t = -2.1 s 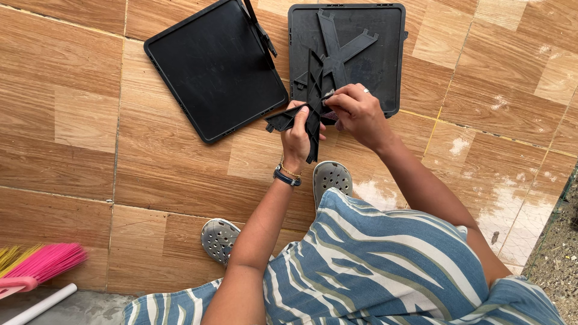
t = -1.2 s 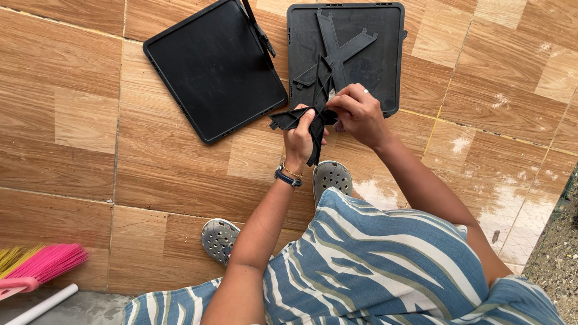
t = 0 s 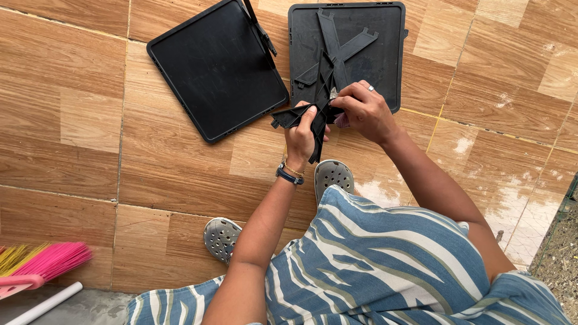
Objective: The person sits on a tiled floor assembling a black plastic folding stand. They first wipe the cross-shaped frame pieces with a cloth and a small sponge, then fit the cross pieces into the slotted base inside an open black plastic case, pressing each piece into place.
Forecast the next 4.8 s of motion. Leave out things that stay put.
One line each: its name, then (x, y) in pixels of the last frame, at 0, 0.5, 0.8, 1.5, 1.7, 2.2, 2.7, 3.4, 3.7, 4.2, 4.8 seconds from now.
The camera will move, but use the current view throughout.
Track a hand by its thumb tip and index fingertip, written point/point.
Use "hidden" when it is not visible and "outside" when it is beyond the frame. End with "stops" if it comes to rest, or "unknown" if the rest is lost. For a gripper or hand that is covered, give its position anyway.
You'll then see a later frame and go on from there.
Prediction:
black ribbed plastic cross piece: (320, 108) (321, 110) (321, 109) (320, 111) (318, 110) (320, 109) (306, 94) (303, 106) (298, 99) (308, 105) (308, 105)
left hand: (312, 106)/(320, 113) (312, 108)/(320, 113) (313, 106)/(321, 112) (312, 109)/(321, 114) (310, 109)/(318, 114) (312, 110)/(320, 114) (297, 98)/(302, 92) (304, 111)/(306, 118) (306, 106)/(305, 113) (314, 109)/(319, 112) (312, 110)/(317, 112)
right hand: (340, 106)/(335, 104) (341, 113)/(335, 111) (338, 104)/(332, 104) (339, 105)/(332, 105) (333, 115)/(326, 115) (335, 104)/(329, 104) (323, 127)/(325, 128) (337, 111)/(339, 108) (352, 93)/(355, 80) (342, 105)/(341, 101) (350, 105)/(345, 105)

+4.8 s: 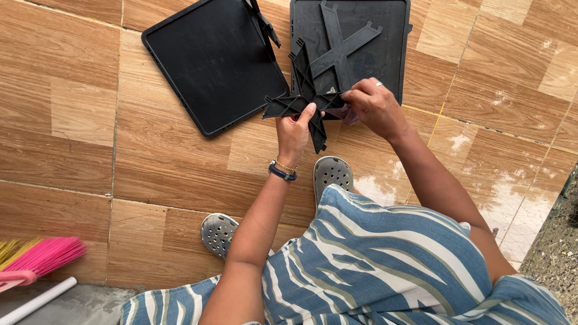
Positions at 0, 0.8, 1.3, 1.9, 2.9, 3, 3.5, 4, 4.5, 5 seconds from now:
black ribbed plastic cross piece: (309, 99) (312, 101) (314, 101) (309, 98) (309, 100) (309, 100) (311, 100) (307, 97) (319, 102) (320, 104)
small purple-grey cloth: (346, 112) (342, 109) (340, 109) (342, 110) (342, 111) (342, 111) (342, 111) (344, 106) (335, 101) (334, 96)
right hand: (352, 100)/(346, 99) (346, 102)/(345, 98) (342, 95)/(341, 94) (347, 99)/(343, 94) (341, 98)/(337, 94) (340, 97)/(338, 93) (346, 95)/(346, 93) (349, 93)/(347, 89) (341, 99)/(336, 97) (341, 106)/(335, 104)

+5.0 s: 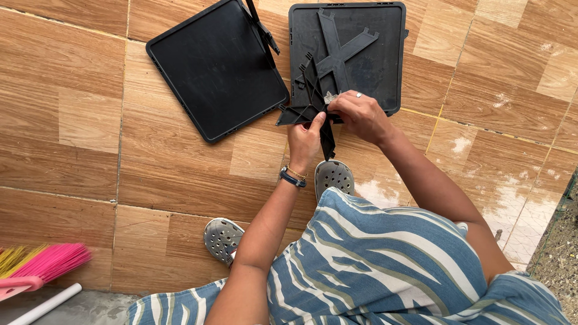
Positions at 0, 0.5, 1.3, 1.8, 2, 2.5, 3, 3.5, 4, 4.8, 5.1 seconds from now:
black ribbed plastic cross piece: (320, 109) (320, 106) (321, 108) (308, 100) (309, 101) (317, 103) stops
small purple-grey cloth: (332, 101) (335, 99) (337, 99) (350, 104) (339, 106) (338, 109) (337, 111) (337, 111) (340, 112) (354, 105) (338, 110)
left hand: (323, 113)/(326, 114) (324, 111)/(328, 112) (325, 112)/(328, 114) (312, 105)/(317, 107) (314, 106)/(316, 102) (320, 110)/(321, 106) (321, 111)/(322, 107) (321, 110)/(323, 112) (322, 110)/(323, 110) (318, 107)/(318, 112) (318, 107)/(323, 117)
right hand: (339, 111)/(333, 109) (343, 108)/(341, 104) (349, 106)/(343, 103) (358, 91)/(355, 86) (345, 96)/(344, 91) (334, 104)/(337, 99) (336, 106)/(339, 105) (341, 105)/(340, 103) (341, 105)/(343, 102) (363, 89)/(362, 87) (337, 100)/(335, 96)

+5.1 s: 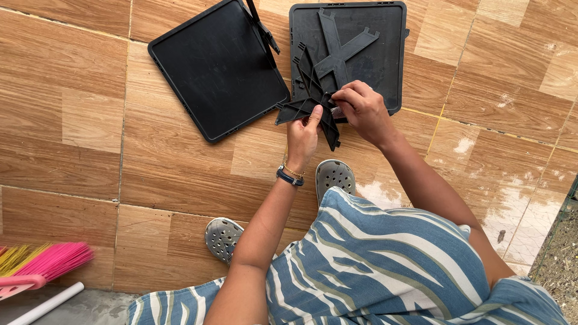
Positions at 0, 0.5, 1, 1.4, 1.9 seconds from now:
right hand: (338, 100)/(336, 97) (333, 113)/(330, 108) (332, 108)/(332, 104) (346, 112)/(336, 109) (334, 111)/(330, 108)

